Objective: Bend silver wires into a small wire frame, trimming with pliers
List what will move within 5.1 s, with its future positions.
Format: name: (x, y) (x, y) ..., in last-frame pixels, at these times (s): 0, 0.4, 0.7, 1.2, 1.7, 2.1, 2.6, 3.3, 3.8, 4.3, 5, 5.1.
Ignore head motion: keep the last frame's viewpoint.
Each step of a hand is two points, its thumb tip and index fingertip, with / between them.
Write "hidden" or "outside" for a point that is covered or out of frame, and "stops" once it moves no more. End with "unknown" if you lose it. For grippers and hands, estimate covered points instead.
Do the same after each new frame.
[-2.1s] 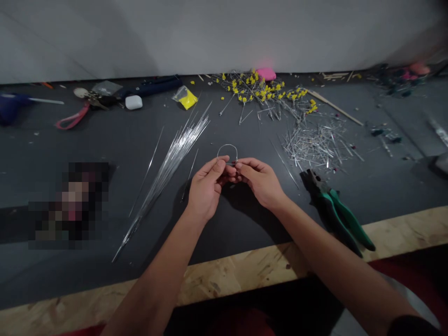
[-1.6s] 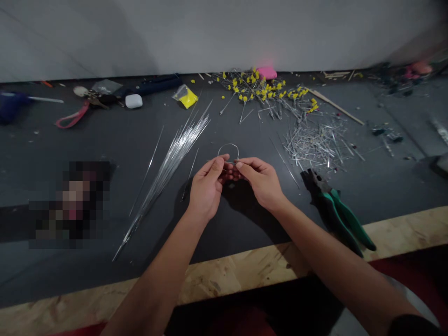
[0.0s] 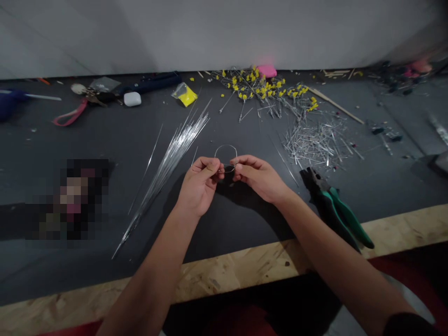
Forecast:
silver wire loop: (225, 158) (233, 160) (237, 162) (233, 161) (232, 160) (232, 159) (236, 163) (235, 164) (231, 161) (235, 165) stops
left hand: (220, 162)/(216, 166) (227, 165)/(223, 168) (232, 167)/(227, 172) (228, 165)/(225, 167) (227, 166)/(224, 168) (228, 165)/(224, 168) (232, 168)/(227, 170) (229, 168)/(224, 170) (227, 164)/(222, 169) (231, 169)/(227, 172) (227, 168)/(225, 170) (227, 168)/(224, 170)
right hand: (237, 168)/(234, 164) (232, 169)/(235, 173) (234, 170)/(245, 177) (232, 167)/(233, 166) (235, 169)/(237, 163) (236, 166)/(235, 160) (235, 171)/(234, 167) (235, 173)/(236, 174) (235, 169)/(236, 169) (233, 174)/(240, 177) (231, 173)/(232, 176) (231, 174)/(232, 177)

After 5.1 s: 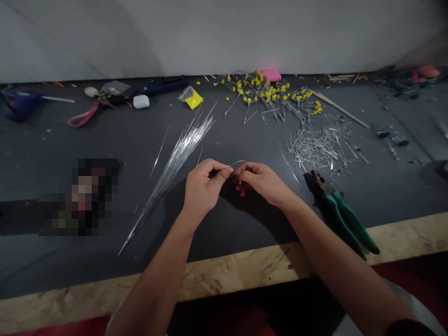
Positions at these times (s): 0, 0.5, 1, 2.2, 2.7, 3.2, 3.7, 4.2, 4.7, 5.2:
silver wire loop: (239, 167) (233, 169) (230, 170) (233, 157) (237, 159) (237, 160) (234, 156) (231, 159) stops
left hand: (231, 169)/(229, 171) (227, 167)/(223, 170) (226, 167)/(221, 171) (228, 165)/(226, 162) (232, 169)/(231, 165) (231, 170)/(230, 167) (229, 169)/(227, 165) (228, 169)/(231, 167) (229, 168)/(229, 163) (227, 168)/(228, 164)
right hand: (235, 175)/(236, 179) (233, 179)/(233, 181) (233, 181)/(232, 184) (240, 165)/(237, 165) (245, 164)/(242, 166) (241, 165)/(240, 167) (239, 166)/(238, 168) (236, 169)/(234, 170) stops

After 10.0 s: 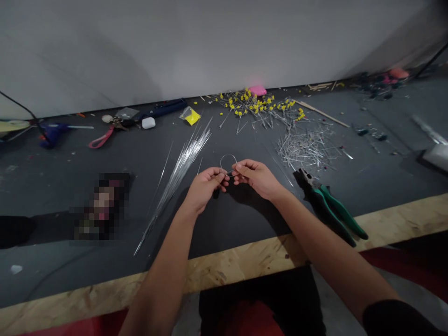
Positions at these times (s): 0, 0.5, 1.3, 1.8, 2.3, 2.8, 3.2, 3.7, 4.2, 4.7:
left hand: (227, 175)/(227, 174) (229, 178)/(229, 179) (226, 173)/(223, 169) (228, 173)/(224, 170) (227, 172)/(219, 161) (227, 171)/(224, 177) (225, 175)/(223, 177) (225, 178)/(225, 172) (226, 178)/(227, 169) (228, 177)/(229, 168)
right hand: (237, 167)/(233, 168) (238, 167)/(234, 169) (232, 170)/(229, 169) (235, 167)/(232, 167) (234, 166)/(231, 167) (231, 171)/(227, 172) (230, 173)/(226, 173) (232, 171)/(229, 171) (233, 169)/(231, 170) (236, 167)/(235, 168)

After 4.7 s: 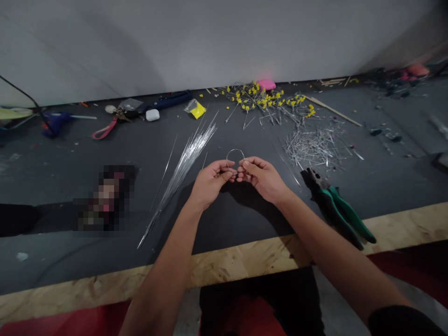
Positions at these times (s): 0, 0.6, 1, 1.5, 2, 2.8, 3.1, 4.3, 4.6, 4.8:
silver wire loop: (235, 160) (228, 159) (227, 159) (227, 162) (232, 160) (235, 158) (236, 157) (230, 162) (227, 163) (226, 163)
left hand: (234, 173)/(235, 164) (230, 167)/(229, 162) (231, 167)/(227, 158) (233, 170)/(231, 166) (234, 170)/(229, 167) (233, 168)/(221, 158) (234, 168)/(229, 161) (231, 176)/(236, 173) (231, 177)/(234, 176) (232, 178)/(234, 178)
right hand: (244, 163)/(241, 164) (236, 171)/(233, 167) (235, 172)/(231, 168) (236, 170)/(232, 169) (239, 166)/(237, 166) (239, 164)/(238, 166) (241, 163)/(240, 164) (238, 166)/(235, 166) (234, 171)/(229, 168) (234, 171)/(227, 168)

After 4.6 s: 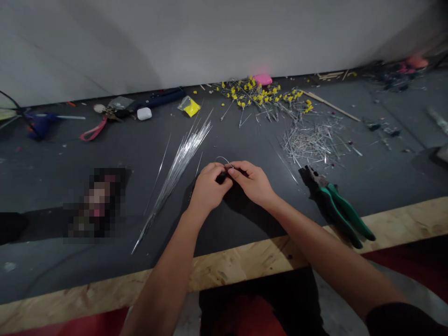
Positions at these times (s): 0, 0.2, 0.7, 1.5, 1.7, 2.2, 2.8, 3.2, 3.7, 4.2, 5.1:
silver wire loop: (222, 163) (221, 164) (221, 165) (228, 161) (229, 161) (229, 162) (228, 163) (225, 166) (233, 159) (232, 158) (229, 158)
left hand: (227, 178)/(230, 176) (228, 179)/(230, 178) (228, 177)/(230, 174) (233, 177)/(237, 170) (234, 176)/(238, 169) (236, 176)/(240, 174) (237, 177)/(239, 179) (234, 180)/(241, 176) (233, 175)/(236, 166) (232, 171)/(232, 174) (224, 166)/(223, 166)
right hand: (230, 171)/(224, 168) (229, 172)/(223, 169) (229, 171)/(221, 169) (238, 162)/(232, 161) (239, 161)/(233, 161) (240, 160)/(232, 163) (238, 163)/(231, 162) (234, 168)/(227, 166) (243, 159)/(237, 159) (240, 162)/(237, 160) (235, 166)/(232, 162)

